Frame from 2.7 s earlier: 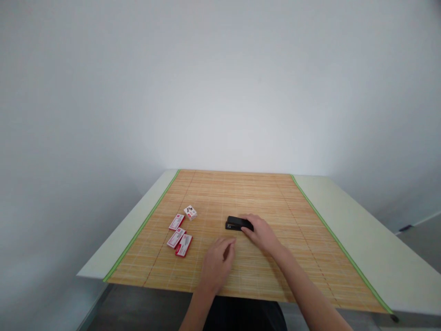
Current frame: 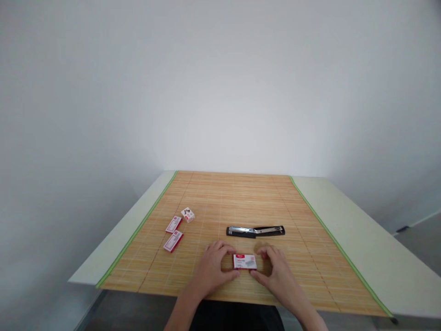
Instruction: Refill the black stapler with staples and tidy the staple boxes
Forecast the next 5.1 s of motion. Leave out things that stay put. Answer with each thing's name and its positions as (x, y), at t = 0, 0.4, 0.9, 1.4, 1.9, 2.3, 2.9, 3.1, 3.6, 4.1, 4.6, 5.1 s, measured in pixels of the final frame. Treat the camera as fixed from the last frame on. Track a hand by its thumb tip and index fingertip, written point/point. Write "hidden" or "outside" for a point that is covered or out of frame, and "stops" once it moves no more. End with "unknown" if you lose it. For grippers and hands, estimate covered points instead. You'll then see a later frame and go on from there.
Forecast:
black stapler: (255, 232) (255, 232) (255, 232) (255, 232) (255, 232) (255, 232) (254, 232) (252, 241) (250, 242) (252, 242) (251, 244) (257, 242)
left hand: (238, 274)/(238, 255) (230, 270)/(228, 257) (230, 271)/(229, 257) (230, 270)/(229, 258) (231, 273)/(230, 257) (241, 271)/(239, 257) (233, 241)/(232, 232) (235, 250)/(233, 240) stops
right hand: (255, 270)/(255, 255) (261, 270)/(257, 256) (239, 261)/(239, 261) (250, 259)/(250, 258) (264, 269)/(259, 253) (253, 268)/(250, 265) (245, 258)/(242, 258) (245, 245)/(244, 245) (245, 243)/(243, 243) (251, 243)/(250, 244) (248, 248)/(244, 242) (276, 240)/(272, 232)

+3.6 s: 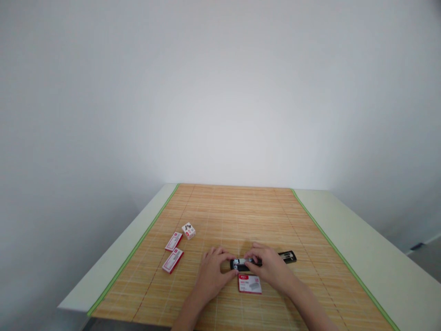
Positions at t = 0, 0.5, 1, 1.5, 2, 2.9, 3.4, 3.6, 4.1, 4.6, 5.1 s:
black stapler: (255, 262) (257, 263) (256, 265) (262, 262) (245, 262) (265, 272) (256, 276) stops
red and white staple box with picture: (250, 284) (250, 284) (250, 284) (250, 284) (250, 284) (236, 276) (245, 284) stops
red-bordered white staple box: (173, 260) (173, 260) (173, 260) (173, 260) (173, 260) (173, 260) (173, 260) (173, 260) (173, 260) (196, 262) (240, 284)
left hand: (238, 273)/(238, 261) (238, 273)/(237, 261) (239, 273)/(237, 260) (238, 273)/(238, 260) (238, 273)/(237, 261) (241, 292)/(238, 261) (256, 309)/(252, 278) (259, 315)/(252, 277) (172, 267)/(169, 251) (201, 271)/(195, 255) (240, 305)/(245, 271)
right hand: (249, 263)/(247, 264) (255, 263)/(255, 265) (253, 270)/(248, 262) (283, 260)/(278, 251) (248, 269)/(242, 261) (265, 258)/(262, 248) (255, 261)/(251, 250) (256, 260)/(252, 250) stops

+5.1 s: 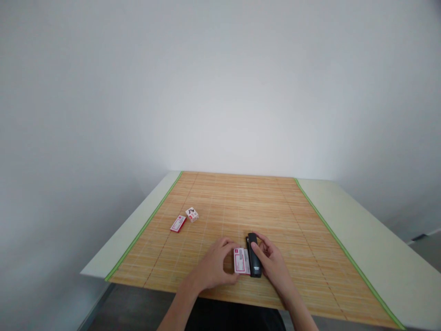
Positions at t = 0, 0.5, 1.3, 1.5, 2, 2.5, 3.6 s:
red-bordered white staple box: (178, 223) (178, 223) (185, 232) (214, 240) (241, 260) stops
small white patterned staple box: (192, 213) (192, 213) (192, 213) (192, 213) (192, 213) (192, 213) (241, 236)
left hand: (238, 278)/(244, 250) (248, 282)/(251, 255) (186, 239)/(189, 222) (215, 251)/(217, 229) (246, 280)/(248, 250) (221, 235)/(218, 220) (236, 228)/(237, 222)
right hand: (255, 243)/(254, 234) (256, 244)/(255, 235) (256, 244)/(255, 236) (256, 245)/(254, 236) (255, 245)/(254, 236) (256, 245)/(255, 234) (251, 276)/(259, 248)

